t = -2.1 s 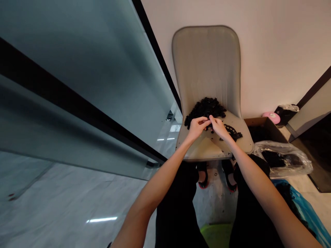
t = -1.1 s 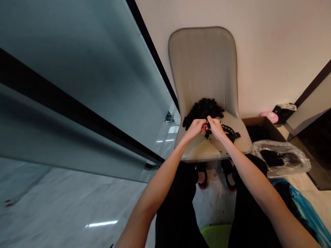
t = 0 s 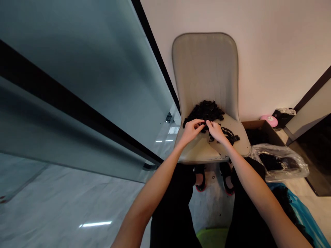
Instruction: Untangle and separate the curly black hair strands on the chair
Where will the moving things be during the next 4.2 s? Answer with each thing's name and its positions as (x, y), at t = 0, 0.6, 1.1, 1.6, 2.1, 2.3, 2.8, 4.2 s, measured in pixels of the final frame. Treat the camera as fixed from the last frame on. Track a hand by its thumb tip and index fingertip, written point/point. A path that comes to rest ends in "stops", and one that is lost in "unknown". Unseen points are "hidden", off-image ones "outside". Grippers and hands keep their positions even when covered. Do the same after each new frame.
left hand: (205, 126)/(206, 122) (209, 126)/(208, 127) (189, 111)/(191, 119) (192, 117)/(194, 120) (193, 118)/(194, 117) (196, 119)/(197, 119) (208, 121)/(208, 128) (209, 119)/(207, 129)
right hand: (205, 120)/(206, 128) (205, 118)/(209, 130) (215, 109)/(215, 123) (208, 122)/(210, 130) (208, 129)/(211, 132) (206, 126)/(212, 130) (206, 119)/(207, 122) (207, 116)/(211, 128)

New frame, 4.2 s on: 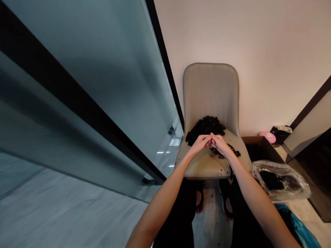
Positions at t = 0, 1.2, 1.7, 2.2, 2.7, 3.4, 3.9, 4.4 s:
thin black perforated strip: (214, 148) (215, 145) (213, 146) (213, 146) (214, 146) (220, 149) (227, 144) (228, 152)
left hand: (213, 136)/(211, 144) (210, 132)/(210, 134) (214, 135)/(213, 136) (212, 132)/(209, 138) (205, 132)/(204, 136) (194, 135)/(193, 134) (198, 136)/(198, 137) (196, 138)/(195, 140)
right hand: (211, 132)/(214, 143) (216, 129)/(217, 141) (213, 130)/(211, 142) (213, 130)/(213, 140) (222, 127)/(221, 139) (218, 150)/(216, 151) (235, 133)/(230, 128) (226, 163)/(225, 147)

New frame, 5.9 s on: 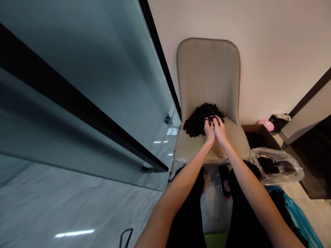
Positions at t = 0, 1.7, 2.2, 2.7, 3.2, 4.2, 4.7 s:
right hand: (214, 119)/(212, 117) (216, 120)/(215, 116) (219, 118)/(220, 112) (217, 115)/(218, 112) (213, 119)/(215, 109) (207, 114)/(200, 109) unknown

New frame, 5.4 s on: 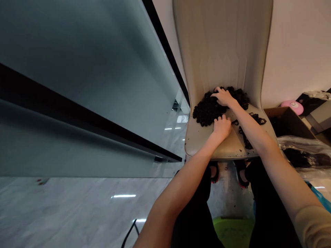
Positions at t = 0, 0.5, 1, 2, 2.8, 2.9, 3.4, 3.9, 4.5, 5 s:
long thick black strip: hidden hidden hidden (235, 65) (263, 108) (262, 107) (257, 113) (237, 118) (235, 121) (239, 119)
pile of curly black pieces: (214, 105) (215, 105) (215, 105) (220, 102) stops
left hand: (229, 126)/(228, 121) (230, 127)/(228, 122) (230, 127)/(228, 121) (229, 127)/(228, 123) (263, 126)/(262, 119) (261, 125)/(261, 120) (232, 120)/(233, 121) (228, 102)/(235, 106) (238, 110)/(236, 107) (244, 112)/(241, 110)
right hand: (218, 101)/(212, 97) (227, 88)/(229, 79) (212, 102)/(216, 101) (233, 48)/(233, 55) (267, 100)/(269, 100) (267, 101)/(268, 100) (266, 104)/(266, 102) (240, 119)/(238, 116) (241, 110)/(240, 105) (246, 106)/(244, 103)

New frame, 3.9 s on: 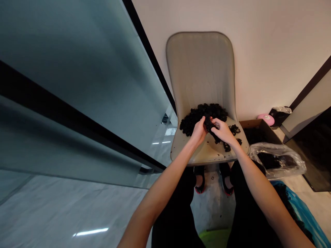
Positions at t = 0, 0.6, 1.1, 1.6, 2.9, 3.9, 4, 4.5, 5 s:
long thick black strip: (211, 128) (209, 130) (212, 129) (217, 130) (217, 137) (216, 135) (217, 135) (211, 136) (215, 136)
left hand: (204, 116)/(210, 119) (211, 122)/(210, 120) (215, 123)/(213, 122) (215, 122)/(219, 120) (219, 120)/(211, 129) (217, 119)/(214, 124) (217, 121)/(214, 126) (207, 110)/(207, 118) (216, 120)/(214, 121)
right hand: (212, 129)/(210, 127) (212, 122)/(212, 118) (216, 119)/(216, 117) (220, 114)/(220, 121) (213, 117)/(220, 128) (217, 112)/(219, 124) (216, 114)/(219, 126) (212, 113)/(210, 123) (213, 114)/(212, 126)

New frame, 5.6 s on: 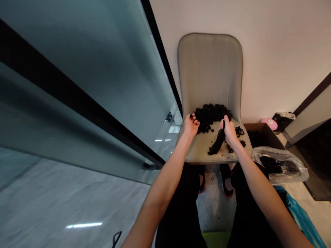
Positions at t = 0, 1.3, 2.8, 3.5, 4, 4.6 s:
left hand: (191, 112)/(193, 115) (221, 124)/(216, 131) (221, 121)/(217, 128) (218, 116)/(213, 125) (219, 120)/(214, 128) (217, 118)/(212, 127)
right hand: (225, 113)/(223, 127) (221, 115)/(219, 123) (220, 114)/(218, 126) (217, 116)/(214, 125) (216, 120)/(213, 126) unknown

